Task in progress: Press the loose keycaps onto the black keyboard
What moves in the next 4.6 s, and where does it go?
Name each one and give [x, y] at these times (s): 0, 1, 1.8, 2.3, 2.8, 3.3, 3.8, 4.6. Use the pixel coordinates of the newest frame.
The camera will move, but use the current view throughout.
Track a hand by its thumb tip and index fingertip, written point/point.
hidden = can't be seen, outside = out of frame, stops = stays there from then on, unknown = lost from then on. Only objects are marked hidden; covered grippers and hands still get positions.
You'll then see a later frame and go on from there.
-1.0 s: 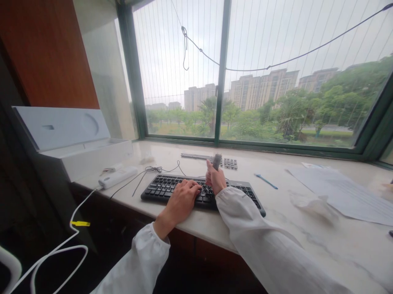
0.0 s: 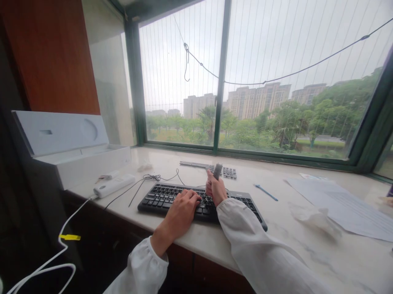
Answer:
dark gray hand tool: [217, 173] [216, 174] [219, 175] [217, 174] [205, 178] [201, 180] stops
right hand: [206, 169]/[213, 181] [205, 173]/[211, 184] [208, 174]/[214, 184] [205, 172]/[212, 183] [196, 176]/[200, 187] [194, 180]/[199, 190] stops

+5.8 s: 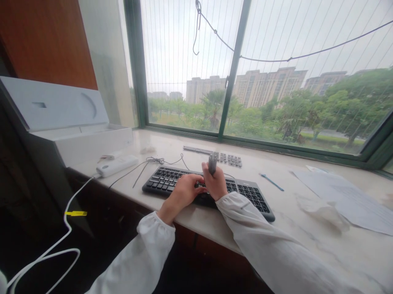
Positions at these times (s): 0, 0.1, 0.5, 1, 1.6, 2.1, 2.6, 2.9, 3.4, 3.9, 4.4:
dark gray hand tool: [212, 165] [210, 167] [212, 166] [227, 159] [226, 161] [225, 161] [211, 163] [204, 169] [204, 171] [222, 156] [214, 163]
small black keycap: hidden hidden hidden hidden hidden hidden hidden [198, 183] [200, 181] [202, 178] [202, 174]
left hand: [206, 189]/[206, 184] [206, 188]/[207, 184] [206, 188]/[209, 184] [207, 188]/[208, 185] [205, 186]/[209, 186] [204, 185]/[208, 186] [204, 186]/[208, 185] [205, 187]/[205, 189] [206, 187]/[200, 188] [206, 181]/[206, 177] [204, 176]/[202, 173]
right hand: [203, 163]/[208, 175] [202, 164]/[208, 176] [203, 164]/[209, 175] [215, 157]/[218, 168] [214, 158]/[218, 168] [213, 159]/[219, 169] [202, 162]/[207, 173] [199, 168]/[204, 177] [199, 170]/[202, 178] [212, 157]/[216, 168] [205, 173]/[206, 177]

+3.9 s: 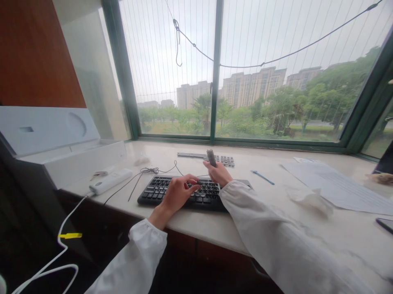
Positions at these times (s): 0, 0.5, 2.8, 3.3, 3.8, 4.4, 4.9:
dark gray hand tool: [212, 159] [205, 167] hidden [215, 162] [218, 160] [209, 165] [203, 164]
left hand: [200, 186]/[199, 181] [197, 181]/[195, 178] [202, 159]/[202, 155] [202, 158]/[202, 157] [192, 187]/[195, 187] stops
right hand: [203, 161]/[208, 171] [197, 178]/[199, 181] unknown

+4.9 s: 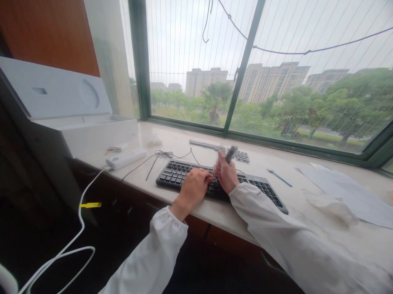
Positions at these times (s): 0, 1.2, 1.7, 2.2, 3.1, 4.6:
dark gray hand tool: [230, 155] [218, 164] [218, 165] [227, 159] [222, 164] hidden
left hand: [212, 178]/[213, 178] [215, 182]/[212, 179] [216, 182]/[211, 179] [216, 179]/[212, 175] [216, 179]/[213, 174] [213, 148]/[213, 146]
right hand: [219, 150]/[223, 164] [208, 160]/[213, 171] [209, 161]/[213, 172] [223, 158]/[226, 164] [216, 175]/[219, 176] unknown

